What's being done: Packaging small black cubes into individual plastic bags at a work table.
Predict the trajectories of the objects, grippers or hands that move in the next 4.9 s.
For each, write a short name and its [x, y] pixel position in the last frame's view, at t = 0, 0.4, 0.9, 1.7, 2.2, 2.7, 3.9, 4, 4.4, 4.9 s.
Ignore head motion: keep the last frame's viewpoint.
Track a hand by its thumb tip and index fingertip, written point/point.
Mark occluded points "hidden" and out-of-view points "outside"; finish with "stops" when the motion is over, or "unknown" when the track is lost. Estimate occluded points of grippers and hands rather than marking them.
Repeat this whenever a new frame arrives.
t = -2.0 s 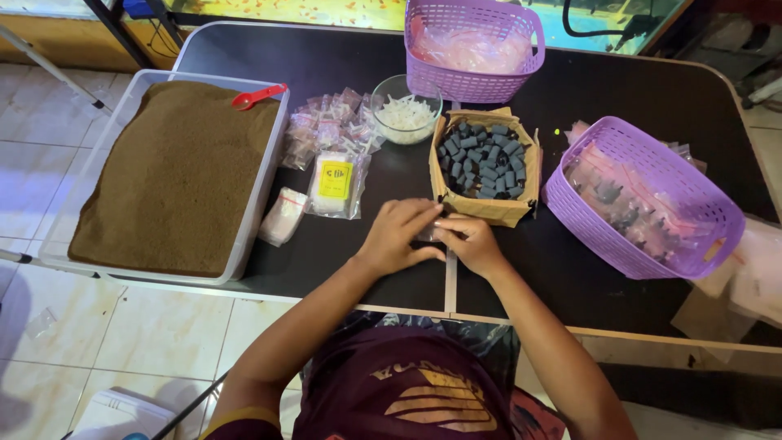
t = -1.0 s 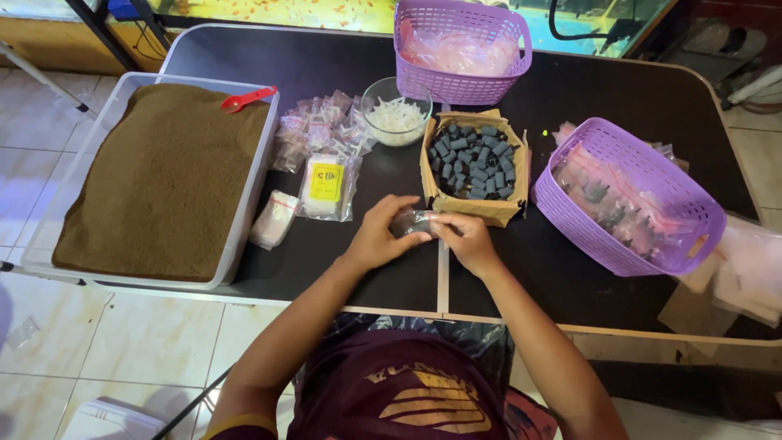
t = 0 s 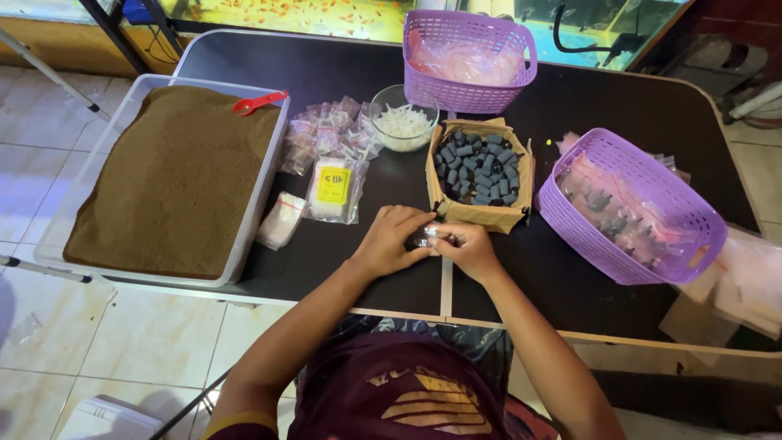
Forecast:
small clear zip bag: [425, 236] [420, 230] [420, 230] [416, 225] [414, 220] [415, 225] [415, 230] [416, 231] [416, 226] [420, 217]
small black cube: hidden hidden hidden hidden [429, 216] [420, 226] hidden hidden [412, 227] [421, 219]
left hand: [433, 253]/[434, 215] [434, 250]/[428, 213] [433, 250]/[426, 212] [430, 244]/[421, 206] [427, 236]/[417, 202] [428, 239]/[421, 210] [426, 241]/[422, 215] [426, 241]/[423, 216] [423, 242]/[424, 210] [421, 229]/[418, 210]
right hand: [433, 241]/[432, 226] [461, 195]/[459, 192] [480, 158]/[481, 147] [469, 169]/[473, 166] [438, 220]/[440, 214] [432, 224]/[430, 218] [417, 240]/[416, 230] [416, 239]/[414, 229] [422, 228]/[417, 231] [437, 220]/[432, 217]

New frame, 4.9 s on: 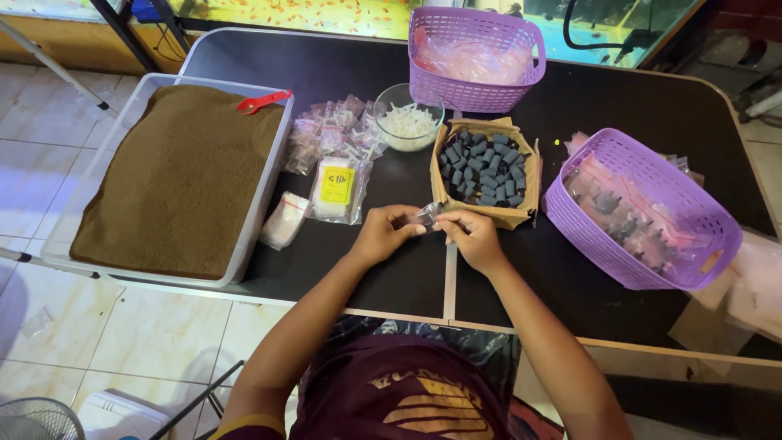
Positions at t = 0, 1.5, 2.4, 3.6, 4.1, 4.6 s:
small clear zip bag: [425, 218] [426, 233] [428, 233] [429, 229] stops
small black cube: [426, 220] hidden [424, 236] [429, 226] [422, 235] [428, 225]
right hand: [443, 221]/[437, 217] [430, 232]/[430, 226] [435, 236]/[433, 222] stops

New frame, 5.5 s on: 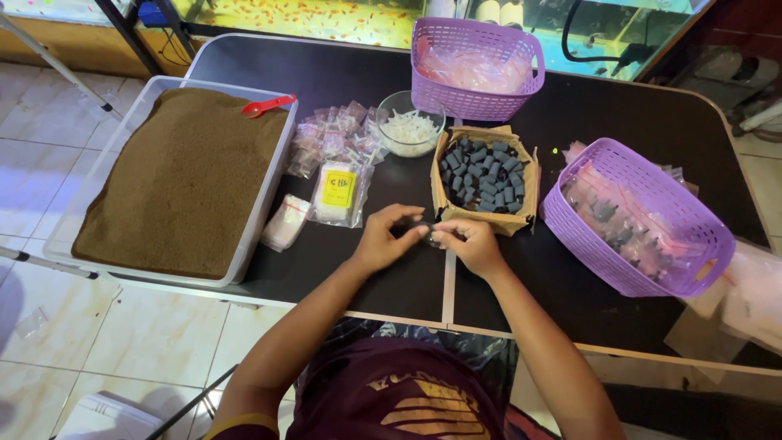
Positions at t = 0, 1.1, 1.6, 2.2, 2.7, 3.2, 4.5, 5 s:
small black cube: [430, 236] hidden hidden hidden hidden [418, 249] hidden [424, 248]
left hand: [424, 230]/[425, 212] [429, 238]/[429, 229] [428, 236]/[428, 230] [430, 238]/[432, 232] [429, 237]/[429, 232] [425, 232]/[432, 236] [431, 248]/[432, 233] [431, 244]/[431, 232]

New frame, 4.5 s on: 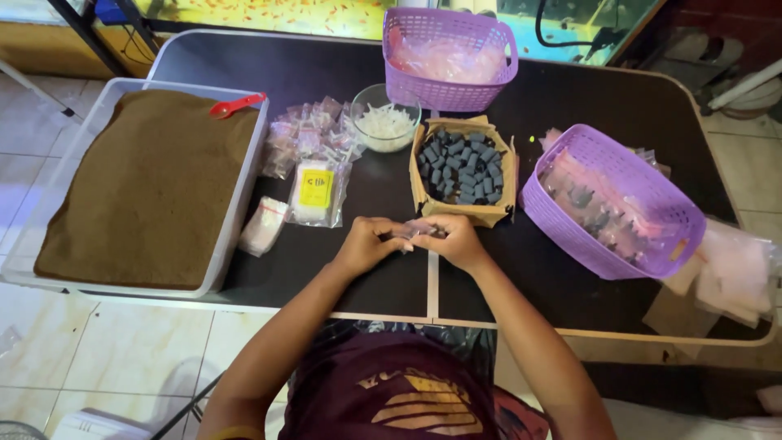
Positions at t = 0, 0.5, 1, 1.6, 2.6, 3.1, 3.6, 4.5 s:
left hand: [413, 244]/[413, 229] [412, 240]/[412, 228] [410, 241]/[411, 233] [411, 241]/[410, 232] [412, 237]/[411, 234] [409, 236]/[410, 230] [403, 230]/[404, 225] [289, 225]/[285, 212]
right hand: [410, 238]/[412, 223] [411, 234]/[414, 225] [410, 230]/[411, 229] [424, 224]/[423, 222] [605, 202]/[612, 196] [488, 203]/[487, 213] [438, 226]/[443, 232] [438, 225]/[444, 231]

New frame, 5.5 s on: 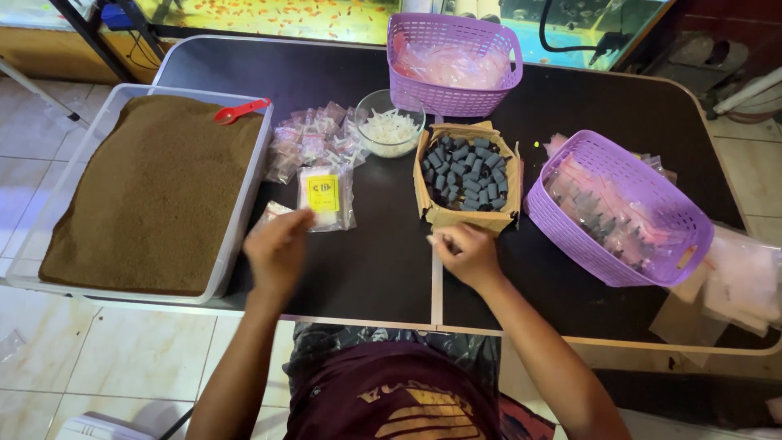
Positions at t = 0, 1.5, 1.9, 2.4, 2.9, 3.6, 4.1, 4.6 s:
left hand: [311, 220]/[316, 214] [421, 232]/[414, 230] [432, 252]/[419, 242] [427, 244]/[428, 240] [421, 239]/[419, 238] [422, 236]/[415, 240] [435, 260]/[428, 225] [425, 243]/[425, 220]
right hand: [431, 239]/[434, 233] [430, 231]/[429, 232] [426, 234]/[429, 239] [424, 231]/[429, 237] [423, 234]/[429, 242] [428, 238]/[434, 225] [429, 231]/[430, 243] [432, 227]/[439, 253]

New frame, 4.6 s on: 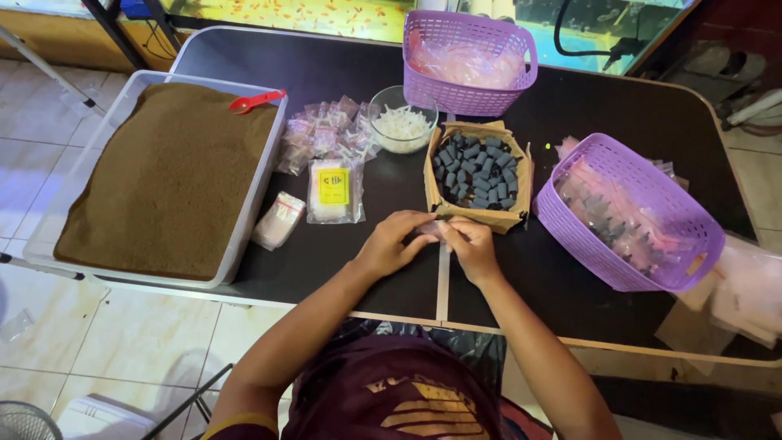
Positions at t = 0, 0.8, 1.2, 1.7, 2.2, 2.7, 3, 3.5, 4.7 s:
left hand: [433, 239]/[434, 215] [431, 237]/[422, 201] [423, 221]/[421, 201] [443, 257]/[438, 208] [439, 252]/[436, 216] [438, 253]/[437, 222] [436, 254]/[435, 218] [436, 252]/[434, 220] [435, 249]/[430, 215]
right hand: [441, 223]/[446, 249] [444, 221]/[440, 233] [442, 222]/[441, 219] [438, 228]/[438, 220] [432, 235]/[439, 227] [429, 242]/[430, 229] [431, 242]/[433, 225] [427, 244]/[430, 223] [446, 195]/[458, 184]

